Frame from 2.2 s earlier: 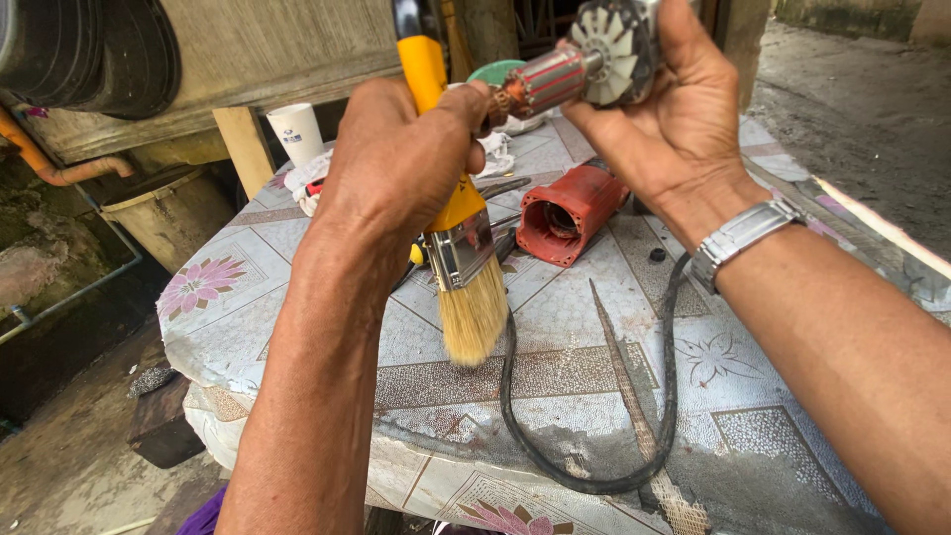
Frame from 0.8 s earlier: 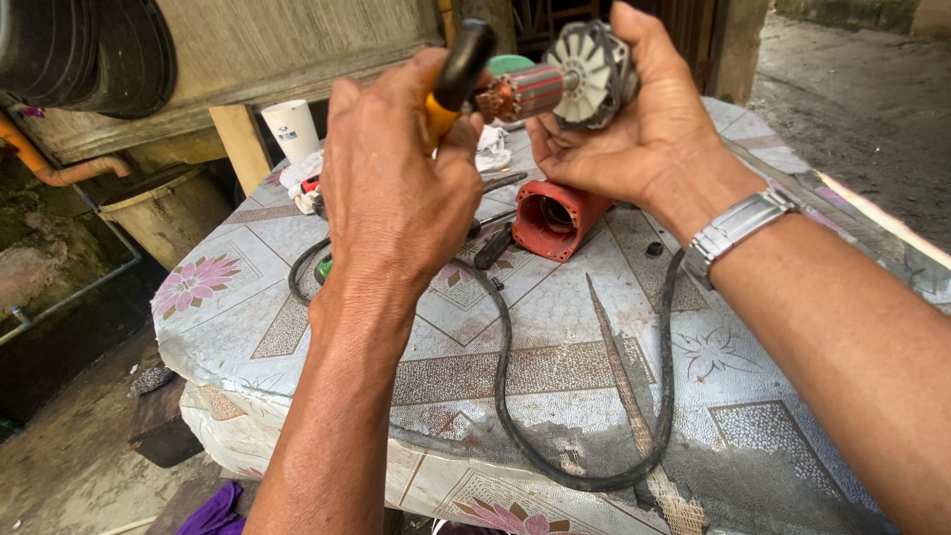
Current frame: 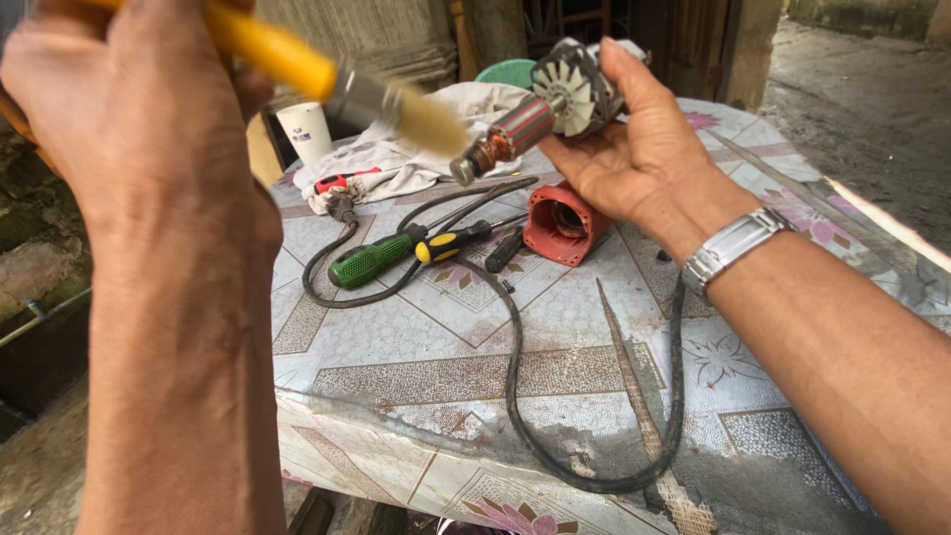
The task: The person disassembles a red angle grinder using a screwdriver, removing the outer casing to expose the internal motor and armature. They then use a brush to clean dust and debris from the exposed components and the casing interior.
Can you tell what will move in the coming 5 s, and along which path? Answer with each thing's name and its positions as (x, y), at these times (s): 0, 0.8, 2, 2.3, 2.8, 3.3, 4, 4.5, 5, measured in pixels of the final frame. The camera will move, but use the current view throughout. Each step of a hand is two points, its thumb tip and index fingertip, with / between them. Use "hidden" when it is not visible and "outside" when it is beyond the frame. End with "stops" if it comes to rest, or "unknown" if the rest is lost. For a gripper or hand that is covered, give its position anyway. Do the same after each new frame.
yellow-handled paintbrush: (290, 62) (371, 71) (376, 142) (339, 85) (331, 38) (250, 172) (218, 87) (245, 117) (310, 173)
grinder armature with metal gear head: (547, 110) (529, 128) (561, 118) (583, 119) (588, 114) (552, 178) (568, 162) (567, 177) (543, 163)
left hand: outside (321, 1)/(324, 28) (330, 69)/(334, 108) (279, 35)/(301, 79) (270, 3)/(296, 29) (222, 132)/(228, 136) (146, 82)/(175, 87) (187, 109)/(198, 111) (240, 130)/(255, 131)
right hand: (608, 41)/(575, 71) (599, 48)/(581, 67) (629, 41)/(560, 60) (640, 35)/(565, 55) (637, 1)/(550, 40) (522, 65)/(474, 125) (506, 114)/(503, 132) (510, 226)/(528, 161) (522, 251)/(520, 134)

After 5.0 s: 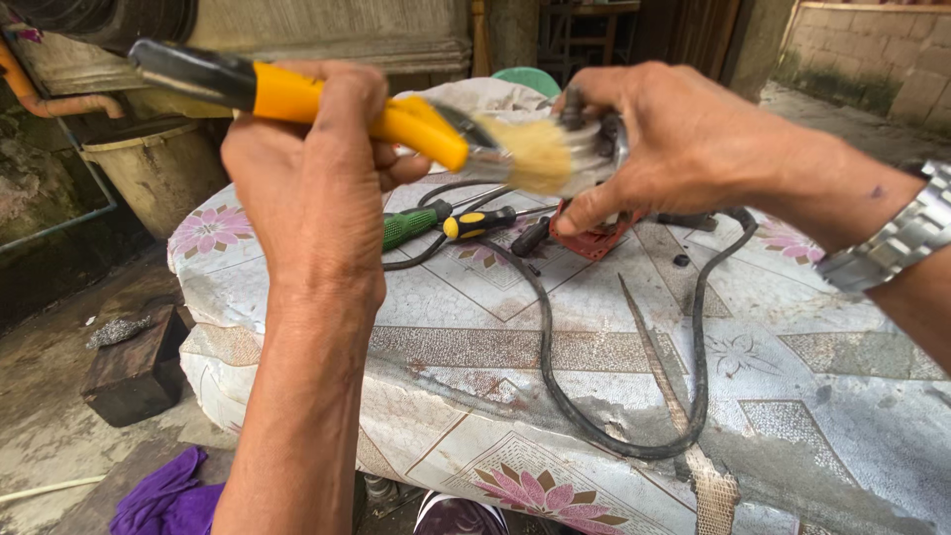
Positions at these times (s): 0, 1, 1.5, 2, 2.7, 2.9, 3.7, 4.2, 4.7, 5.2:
yellow-handled paintbrush: (394, 122) (391, 105) (365, 94) (367, 166) (379, 222) (376, 221) (387, 221) (385, 223) (385, 213) (393, 200)
grinder armature with metal gear head: (594, 156) (569, 185) (553, 153) (524, 84) (402, 161) (384, 140) (346, 156) (358, 149) (398, 160) (398, 160)
red grinder motor housing: (591, 236) (591, 236) (591, 236) (591, 236) (591, 236) (591, 236) (591, 236) (591, 236) (591, 236) (615, 202)
left hand: (342, 66)/(350, 71) (341, 67)/(353, 80) (325, 18)/(329, 35) (319, 116)/(337, 128) (335, 162)/(353, 180) (331, 160)/(349, 176) (338, 164)/(352, 185) (340, 164)/(354, 189) (340, 155)/(354, 182) (352, 141)/(373, 156)
right hand: (563, 235)/(573, 127) (553, 253)/(551, 150) (551, 219)/(548, 119) (533, 152)/(512, 48) (426, 210)/(402, 151) (405, 182)/(385, 141) (369, 193)/(356, 171) (381, 182)/(381, 137) (601, 119)/(582, 95) (622, 236)/(593, 177)

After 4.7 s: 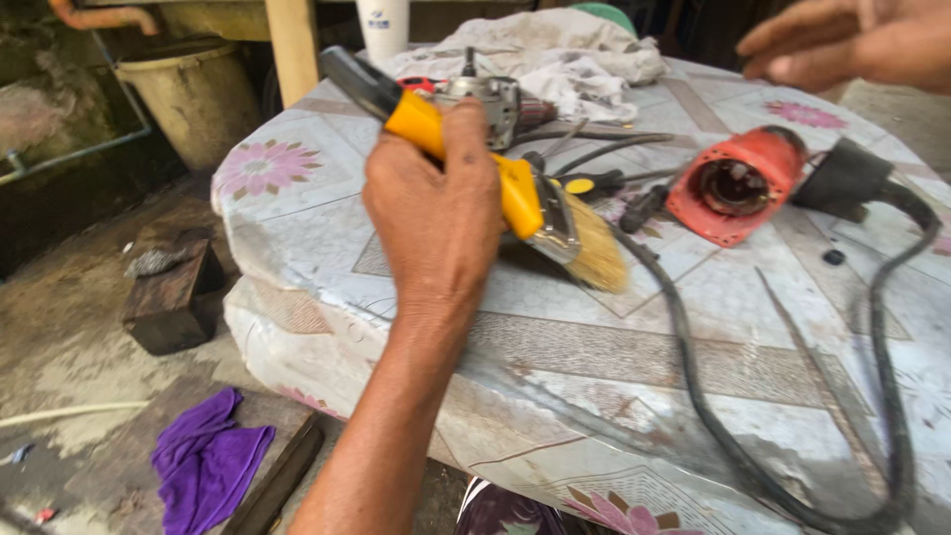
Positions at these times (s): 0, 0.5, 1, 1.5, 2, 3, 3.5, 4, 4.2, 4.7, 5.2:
yellow-handled paintbrush: (505, 186) (518, 170) (640, 111) (697, 167) (747, 172) (732, 189) (743, 201) outside (756, 41) (714, 46) (736, 16)
red grinder motor housing: (739, 184) (772, 194) (919, 37) (836, 78) (873, 50) (843, 44) (880, 75) (867, 113) (883, 118) (904, 106) (863, 118)
black grinder end cap: (844, 178) (854, 179) (868, 179) (909, 115) (945, 85) outside outside outside outside outside outside
black power cord: (728, 446) (728, 446) (728, 446) (719, 462) (722, 472) (713, 468) (711, 461) (702, 439) (698, 449) (692, 457) (687, 458)
left hand: (465, 107)/(469, 143) (484, 89)/(499, 111) (632, 6)/(624, 39) outside/(733, 55) outside/(832, 2) (733, 32)/(746, 57) (784, 61)/(732, 130) outside outside/(725, 5) outside outside
right hand: (755, 84)/(727, 51) (772, 237)/(745, 158) (831, 131)/(892, 9) (783, 123)/(871, 8) (828, 86)/(869, 23) outside/(838, 15) outside/(915, 7) outside/(890, 63) outside/(893, 66) outside/(898, 52) outside/(874, 64)

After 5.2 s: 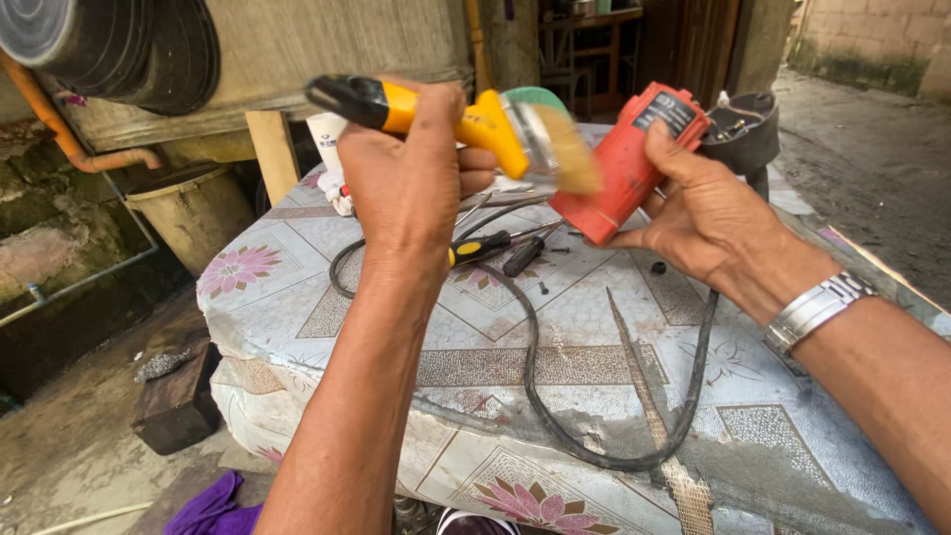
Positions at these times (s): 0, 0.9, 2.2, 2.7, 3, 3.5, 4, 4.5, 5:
yellow-handled paintbrush: (475, 129) (482, 145) (509, 110) (481, 158) (470, 124) (457, 118) (490, 95) (486, 114) (501, 147)
red grinder motor housing: (630, 163) (639, 155) (618, 186) (592, 182) (591, 185) (588, 188) (599, 189) (623, 182) (620, 185)
black grinder end cap: (741, 132) (740, 143) (724, 143) (689, 159) (684, 178) (679, 181) hidden hidden hidden
black power cord: (565, 441) (560, 435) (557, 443) (561, 413) stops
left hand: (450, 97)/(452, 112) (445, 93)/(466, 118) (475, 76)/(492, 100) (449, 110)/(457, 131) (440, 96)/(447, 121) (422, 85)/(431, 109) (469, 62)/(475, 88) (465, 65)/(458, 77) (478, 66)/(486, 89)
right hand: (655, 128)/(631, 125) (677, 114)/(640, 116) (641, 145)/(620, 140) (614, 140)/(599, 148) (617, 142)/(595, 155) (624, 151)/(594, 165) (649, 125)/(601, 145) (665, 111)/(625, 141) (661, 128)/(605, 155)

